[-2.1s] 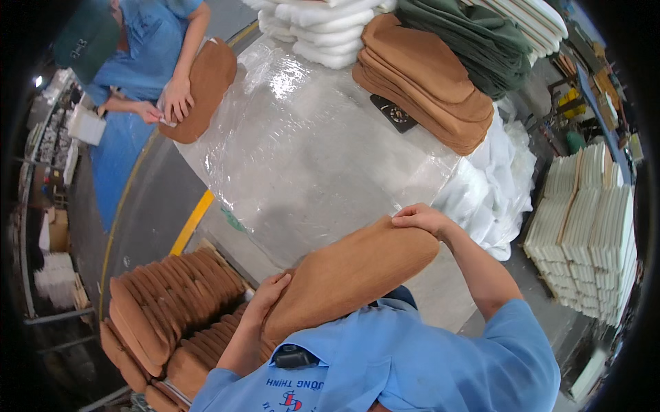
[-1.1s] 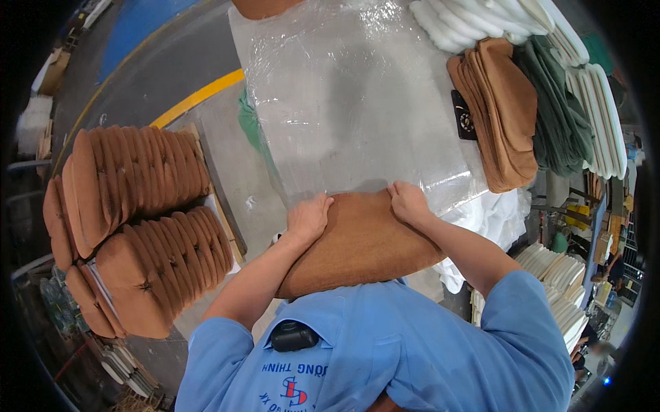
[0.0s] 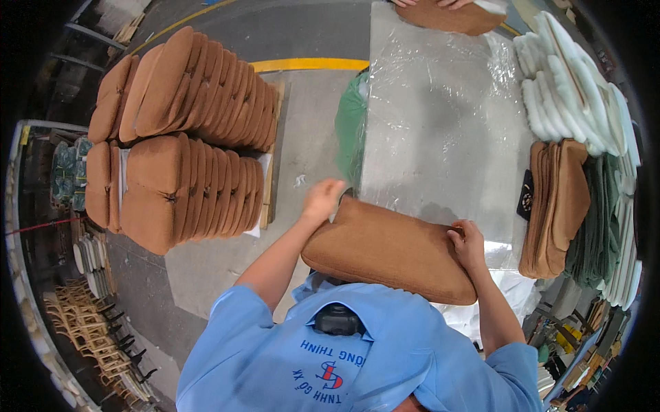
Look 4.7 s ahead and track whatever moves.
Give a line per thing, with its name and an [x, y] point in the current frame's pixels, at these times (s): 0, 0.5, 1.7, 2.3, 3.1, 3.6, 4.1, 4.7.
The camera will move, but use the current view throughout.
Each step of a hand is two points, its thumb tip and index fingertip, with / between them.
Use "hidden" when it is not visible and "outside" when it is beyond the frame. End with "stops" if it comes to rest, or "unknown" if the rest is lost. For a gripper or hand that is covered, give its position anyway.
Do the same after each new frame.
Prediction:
brown cushion with white foam insert: [392, 250] [384, 211] [431, 246] [418, 245] [402, 246] [395, 250] [403, 251] [399, 261]
left hand: [340, 181]/[339, 183] [337, 183]/[342, 178] [421, 239]/[416, 242] [415, 224]/[409, 216] [404, 214]/[393, 210] [405, 209]/[393, 208] [367, 205]/[364, 188] [341, 235]/[332, 228]
right hand: [451, 229]/[456, 223] [428, 254]/[430, 221] [546, 268]/[528, 243] [483, 254]/[475, 255] [440, 224]/[437, 230] [444, 217]/[443, 223] [471, 230]/[476, 222] [447, 264]/[445, 262]

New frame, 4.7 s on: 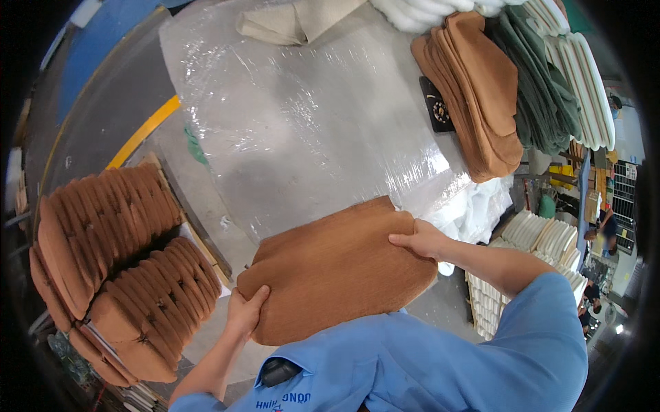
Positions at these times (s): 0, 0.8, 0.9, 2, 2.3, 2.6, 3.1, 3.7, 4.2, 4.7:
brown cushion with white foam insert: [338, 270] [337, 268] [337, 266] [342, 197] [359, 194] [368, 198] [384, 190] [378, 197] [375, 192] [369, 196]
left hand: [268, 288]/[259, 281] [236, 255]/[246, 261] [239, 265]/[255, 266] [269, 280]/[261, 228] [297, 297]/[293, 226] [312, 300]/[314, 231] [369, 230]/[383, 180] [363, 219]/[377, 171] [365, 221]/[376, 172] [361, 217]/[368, 167]
right hand: [389, 239]/[389, 232] [395, 201]/[399, 215] [402, 202]/[398, 213] [465, 154]/[444, 132] [440, 136]/[448, 132] [449, 131]/[448, 137] [454, 131]/[456, 135] [490, 118]/[485, 123] [440, 124]/[441, 119] [434, 123]/[431, 121]

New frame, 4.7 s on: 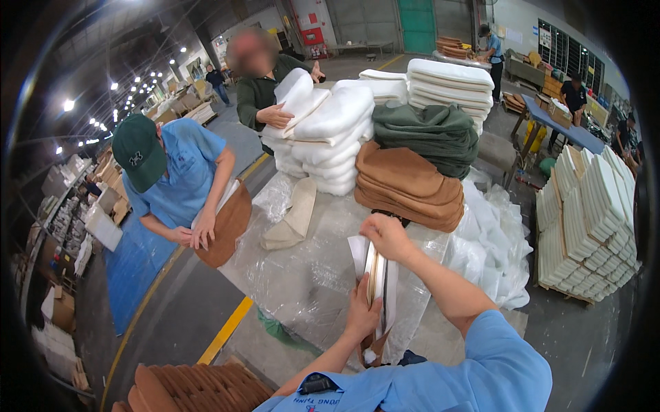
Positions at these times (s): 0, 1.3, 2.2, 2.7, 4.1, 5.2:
brown cushion with white foam insert: [374, 286] [368, 286] [368, 287] [365, 291] [362, 277] [365, 273]
left hand: [379, 299]/[364, 274] [336, 296]/[344, 298] [331, 295]/[342, 291] [344, 299]/[349, 300] [249, 307]/[248, 302] [352, 334]/[348, 310]
right hand: [363, 231]/[365, 231] [345, 298]/[339, 293] [341, 294]/[338, 290] [348, 300]/[340, 294] [335, 300]/[334, 291] [337, 295]/[335, 289]

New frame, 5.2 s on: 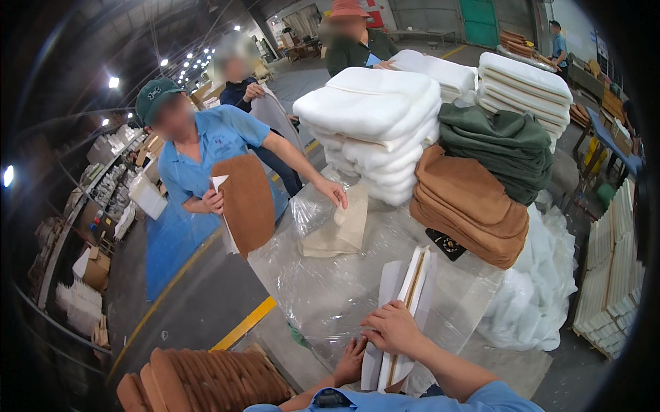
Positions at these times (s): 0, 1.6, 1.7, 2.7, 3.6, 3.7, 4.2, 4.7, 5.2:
beige fabric cover: [340, 229] [340, 229] [340, 229] [340, 229] [360, 233] [360, 231] [358, 234] [350, 234] [350, 237]
inside-out gray cover with brown edge: [274, 115] [274, 115] [274, 115] [274, 115] [274, 115] [274, 115] [274, 115] [274, 115] [335, 296]
left hand: [375, 364]/[377, 338] [365, 337]/[369, 325] [360, 327]/[364, 318] [428, 252]/[428, 237] [412, 245]/[410, 240] [412, 245]/[407, 240] [361, 246]/[359, 228] [353, 259]/[352, 240] [349, 275]/[356, 255]
right hand: [366, 334]/[366, 326] [365, 331]/[366, 326] [363, 333]/[364, 328] [375, 334]/[380, 332] stops

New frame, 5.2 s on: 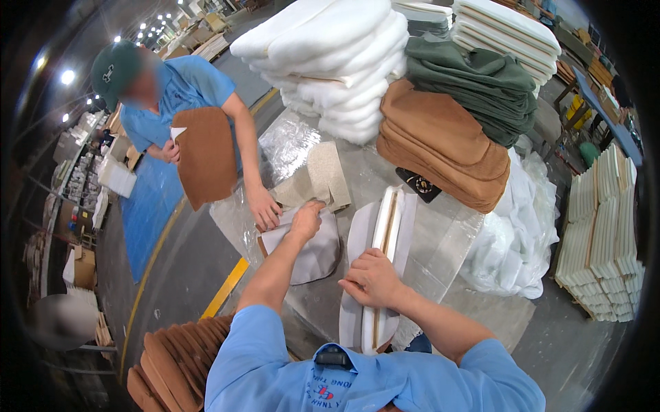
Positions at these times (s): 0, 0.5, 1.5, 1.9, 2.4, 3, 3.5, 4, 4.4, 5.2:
brown cushion with white foam insert: [377, 268] [379, 268] [380, 272] [391, 273] [377, 264] [375, 260] [376, 262] [366, 255] [358, 261] [354, 262]
left hand: [322, 222]/[327, 200] [326, 209]/[325, 207] [400, 188]/[404, 181] [405, 180]/[408, 185] [391, 193]/[396, 195] [377, 196]/[383, 200] [383, 205]/[387, 205] [378, 200]/[372, 206] [371, 204]/[368, 206] [356, 196]/[364, 180]
right hand: [344, 283]/[357, 284] [346, 281]/[357, 283] [399, 188]/[396, 198] [402, 192]/[409, 202] [392, 215]/[399, 216] [410, 183]/[392, 197] [395, 179]/[377, 197] [389, 174]/[390, 191] [380, 179]/[369, 193] [355, 206]/[368, 179]

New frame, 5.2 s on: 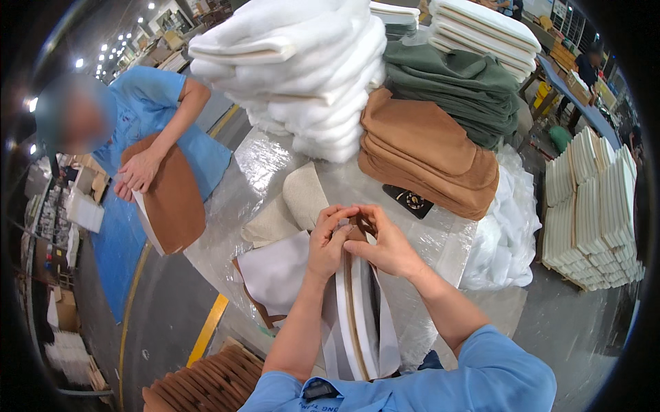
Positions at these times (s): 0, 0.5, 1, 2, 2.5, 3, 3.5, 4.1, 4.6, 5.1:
brown cushion with white foam insert: [358, 304] [368, 293] [376, 298] [375, 303] [411, 289] [373, 304] [390, 303] [391, 307] [402, 316] [417, 308]
small white scrap: hidden hidden hidden hidden hidden hidden [372, 222] [371, 217] [361, 252] [257, 334]
left hand: [348, 229]/[354, 210] [361, 217]/[370, 216] [359, 229]/[368, 234] [321, 365]/[333, 352] [309, 243]/[330, 236] [340, 211]/[362, 218] [362, 198]/[375, 206] [365, 219]/[372, 206] [352, 250]/[353, 241] [255, 334]/[256, 334]
right hand: [350, 243]/[359, 208] [366, 238]/[377, 240] [367, 259]/[375, 257] [435, 221]/[429, 226] [487, 323]/[477, 320] [411, 308]/[416, 295] [378, 228]/[373, 221] [387, 226]/[387, 220] [370, 259]/[361, 234] [412, 243]/[410, 221]

